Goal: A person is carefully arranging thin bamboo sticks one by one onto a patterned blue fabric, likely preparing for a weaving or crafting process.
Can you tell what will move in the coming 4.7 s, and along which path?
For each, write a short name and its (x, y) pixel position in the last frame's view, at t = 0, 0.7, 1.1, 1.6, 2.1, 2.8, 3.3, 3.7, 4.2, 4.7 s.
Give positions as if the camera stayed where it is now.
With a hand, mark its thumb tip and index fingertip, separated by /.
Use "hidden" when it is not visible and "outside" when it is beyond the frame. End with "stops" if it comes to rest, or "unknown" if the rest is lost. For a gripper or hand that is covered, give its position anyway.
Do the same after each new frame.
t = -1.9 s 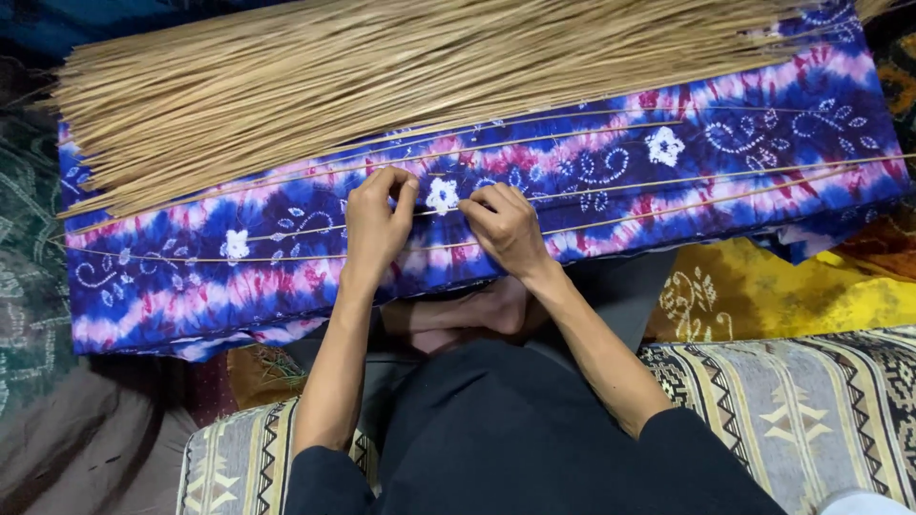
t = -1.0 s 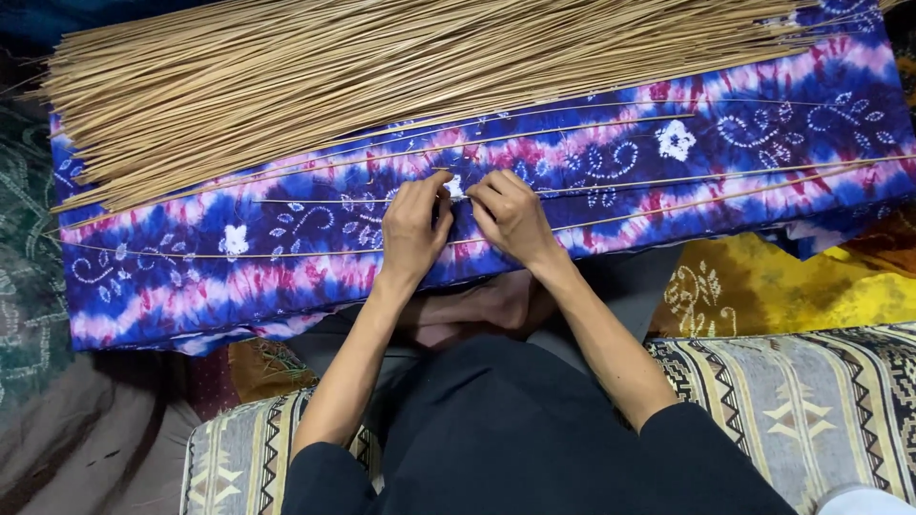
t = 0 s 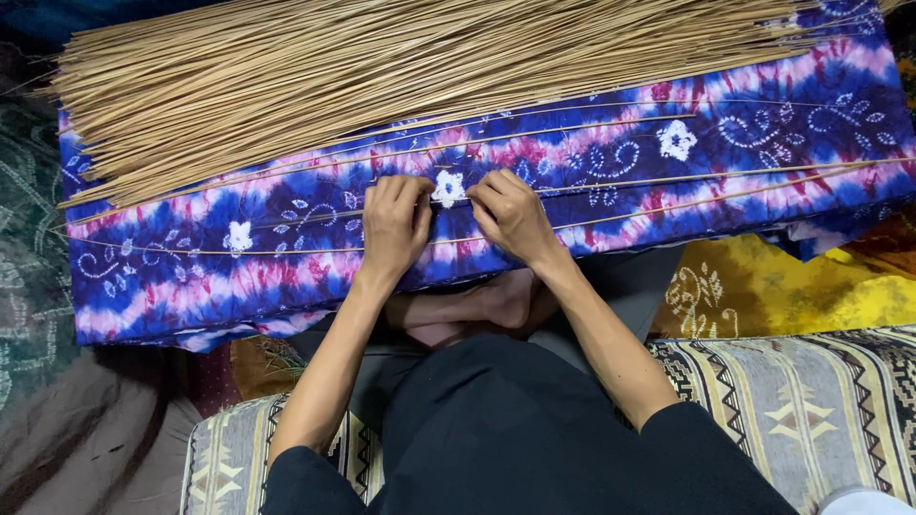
left hand: (423, 202)/(432, 193) (463, 187)/(459, 191) (438, 194)/(434, 182) (429, 201)/(425, 187) (450, 196)/(453, 194) (438, 197)/(439, 197) (453, 198)/(454, 198) (448, 203)/(449, 203) (361, 210)/(361, 210) (214, 201)/(227, 221)

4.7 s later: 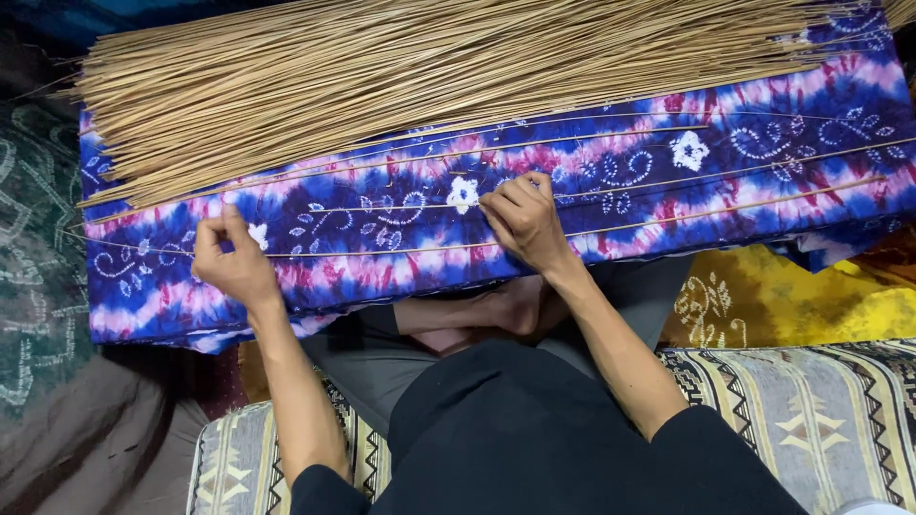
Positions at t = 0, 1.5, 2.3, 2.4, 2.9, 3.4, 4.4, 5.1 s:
thin bamboo stick: (581, 193) (585, 197) (569, 198) (552, 200) (536, 197) (511, 212) (500, 242) (507, 238)
left hand: (230, 206)/(242, 227) (424, 212)/(426, 209) (425, 211)/(427, 209) (402, 213)/(404, 209) (447, 218)/(449, 215) (417, 224)/(417, 220) (456, 248)/(453, 246) (435, 248)/(436, 246)
right hand: (480, 202)/(482, 204) (474, 205)/(477, 207) (475, 204)/(476, 205) (474, 204)/(476, 205) (475, 206)/(476, 209) (512, 208)/(515, 210) (569, 236)/(571, 231) (596, 229)/(608, 227)

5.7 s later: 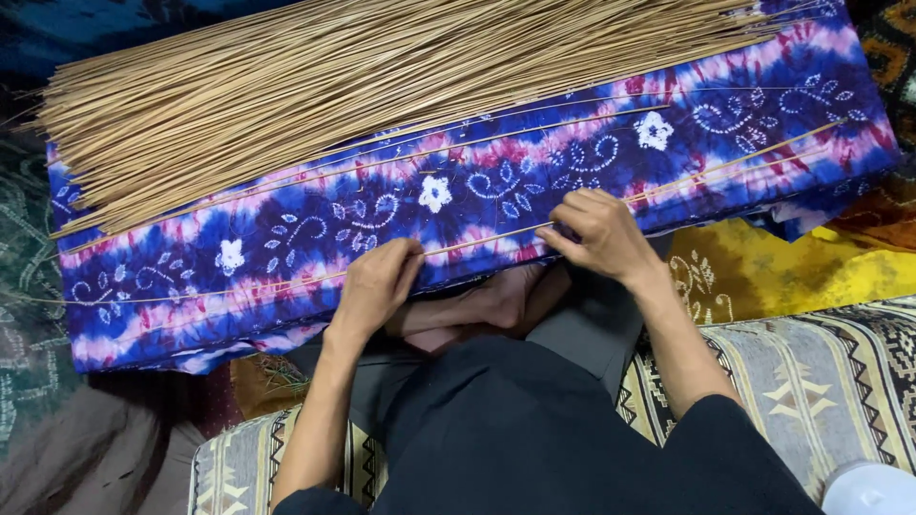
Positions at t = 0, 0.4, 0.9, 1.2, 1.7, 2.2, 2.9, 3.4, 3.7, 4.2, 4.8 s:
thin bamboo stick: (484, 240) (485, 243) (516, 234) (528, 229) (510, 223) stops
thin bamboo stick: (366, 166) (366, 166) (366, 166) (366, 166) (366, 166) (366, 166) (361, 161) (325, 162) (322, 158) (292, 215) (265, 239)
left hand: (420, 259)/(421, 252) (429, 257)/(432, 251) (382, 269)/(384, 267) (327, 279)/(328, 276) (287, 284)/(288, 278) (371, 192)/(372, 181) (393, 158)/(389, 154) (387, 151)/(386, 146) (365, 151)/(365, 145) (431, 189)/(431, 186) (427, 228)/(428, 225)
right hand: (541, 229)/(559, 225) (538, 232)/(556, 229) (574, 222)/(598, 219) (587, 216)/(608, 211) (575, 208)/(593, 203) (531, 134)/(527, 127) (536, 130)/(540, 123) (587, 89)/(586, 84) (596, 97)/(596, 89) (499, 177)/(498, 175) (436, 159)/(430, 163)

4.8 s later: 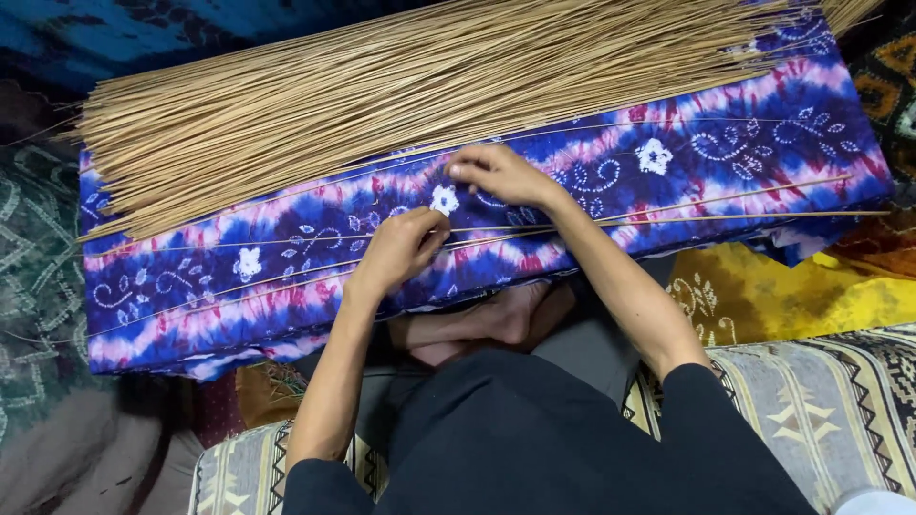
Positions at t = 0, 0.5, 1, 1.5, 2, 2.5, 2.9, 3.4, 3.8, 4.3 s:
thin bamboo stick: (286, 242) (280, 242) (291, 238) (314, 210) (322, 206) (303, 211) (280, 232) (258, 232) stops
left hand: (442, 237)/(443, 234) (446, 246)/(443, 244) (418, 215)/(424, 210) (447, 180)/(448, 176) stops
right hand: (453, 171)/(446, 175) (435, 179)/(428, 184) (499, 201)/(489, 189) (502, 169)/(501, 166) (479, 174)/(485, 173) (477, 172)/(486, 174) (486, 160)/(491, 157) (525, 136)/(517, 132) (496, 162)/(495, 149) (509, 138)/(511, 148)

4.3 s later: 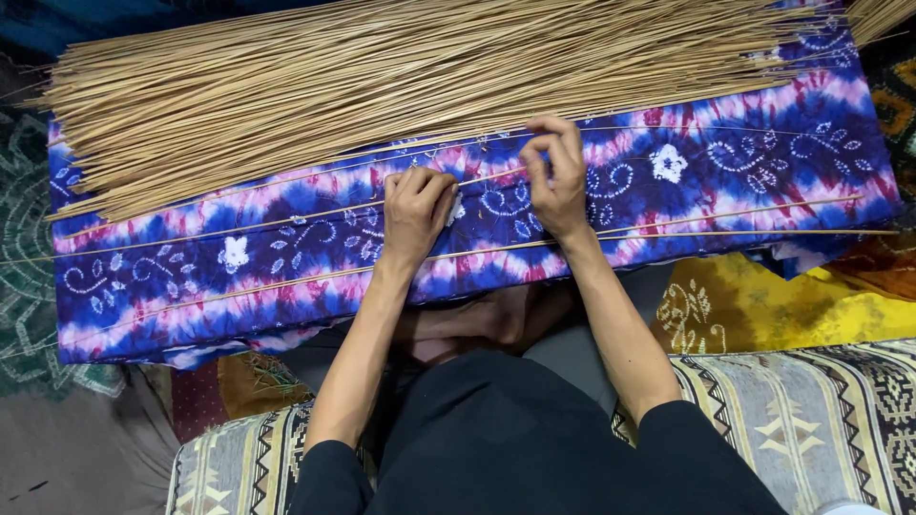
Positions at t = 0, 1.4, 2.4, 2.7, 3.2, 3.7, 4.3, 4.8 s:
thin bamboo stick: (252, 227) (265, 216) (288, 212) (305, 211) (319, 206) (317, 208) (332, 206) (357, 201)
right hand: (523, 145)/(524, 155) (538, 155)/(525, 154) (509, 167)/(512, 168) (504, 169)/(505, 172) (478, 180)/(482, 182) (485, 179)/(488, 181) (496, 174)/(503, 174) (509, 169)/(510, 169)

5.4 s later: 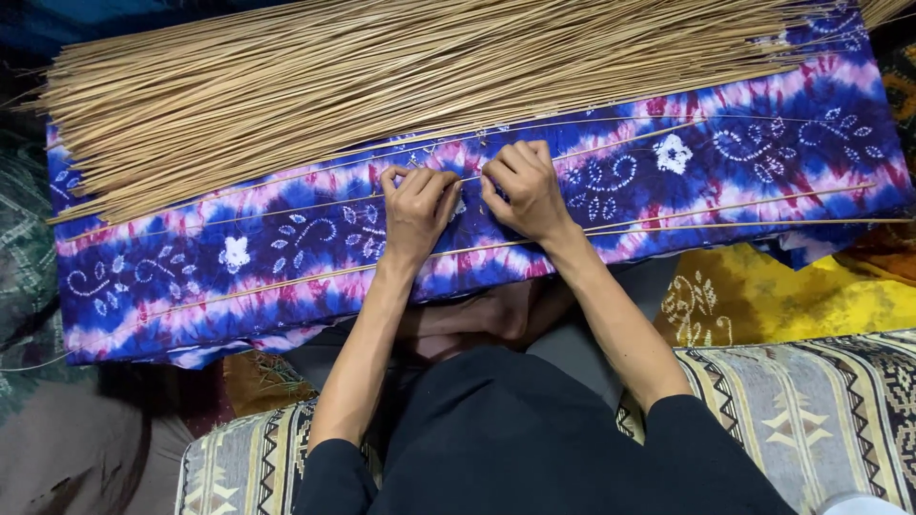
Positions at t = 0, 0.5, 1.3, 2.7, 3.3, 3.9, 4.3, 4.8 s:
thin bamboo stick: (381, 196) (383, 195) (424, 185) (430, 191) (435, 184) (435, 188) (440, 188) (464, 183)

